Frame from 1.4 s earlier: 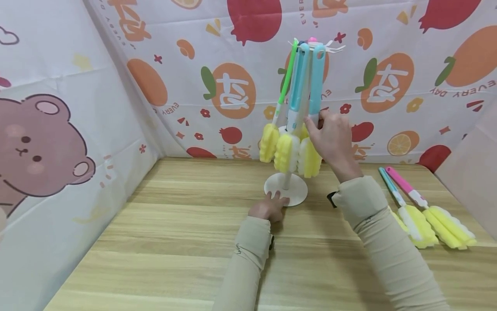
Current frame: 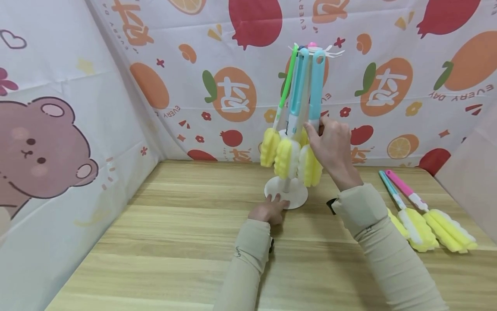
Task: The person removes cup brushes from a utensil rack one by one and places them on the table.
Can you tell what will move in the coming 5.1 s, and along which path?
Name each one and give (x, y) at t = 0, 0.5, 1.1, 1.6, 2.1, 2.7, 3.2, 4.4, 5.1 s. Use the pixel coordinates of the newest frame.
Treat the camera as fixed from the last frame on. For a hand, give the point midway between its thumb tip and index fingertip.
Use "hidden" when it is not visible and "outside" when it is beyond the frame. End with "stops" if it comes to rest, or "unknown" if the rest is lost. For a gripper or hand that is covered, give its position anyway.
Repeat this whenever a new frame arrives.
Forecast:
blue-handled sponge cup brush: (314, 123) (317, 123) (318, 120) (318, 122) (319, 123) (326, 124) (332, 125) (337, 131) (339, 136)
right hand: (297, 124) (300, 126) (302, 124) (302, 126) (303, 125) (310, 127) (316, 126) (321, 130) (325, 136)

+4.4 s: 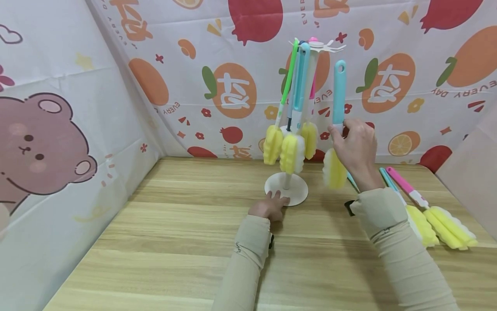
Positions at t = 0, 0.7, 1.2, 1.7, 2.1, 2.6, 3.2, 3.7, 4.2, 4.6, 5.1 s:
blue-handled sponge cup brush: (338, 128) (340, 133) (341, 138) (343, 145) (344, 150) (345, 157) (345, 163) (344, 170) (345, 178) (348, 185) (352, 194)
right hand: (322, 127) (326, 134) (327, 135) (329, 141) (330, 146) (330, 153) (332, 160) (330, 165) (330, 171) (333, 178) (337, 187)

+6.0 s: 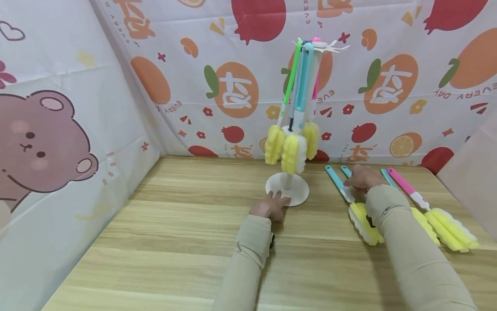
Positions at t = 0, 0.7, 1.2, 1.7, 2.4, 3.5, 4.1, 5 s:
right hand: (339, 187) (329, 174) (322, 160) (319, 154) (317, 142) (307, 129) (303, 128) (296, 129)

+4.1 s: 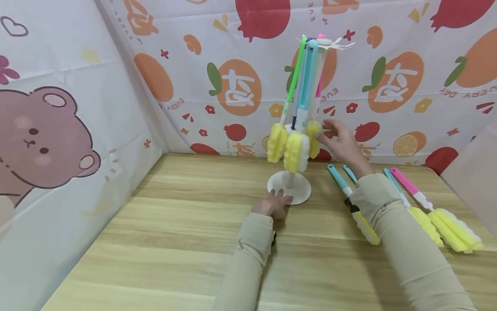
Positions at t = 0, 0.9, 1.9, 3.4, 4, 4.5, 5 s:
pink-handled sponge cup brush: (316, 99) (317, 100) (320, 95) (328, 108) (331, 110) (331, 114) (338, 119)
right hand: (306, 126) (299, 127) (303, 125) (317, 133) (320, 137) (321, 141) (325, 147)

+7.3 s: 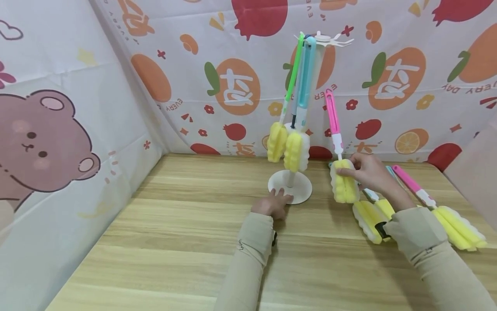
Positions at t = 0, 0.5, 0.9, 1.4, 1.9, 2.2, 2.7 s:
pink-handled sponge cup brush: (338, 145) (335, 159) (335, 167) (335, 174) (335, 181) (334, 182) (334, 192)
right hand: (330, 171) (330, 180) (330, 186) (332, 191) (331, 194) stops

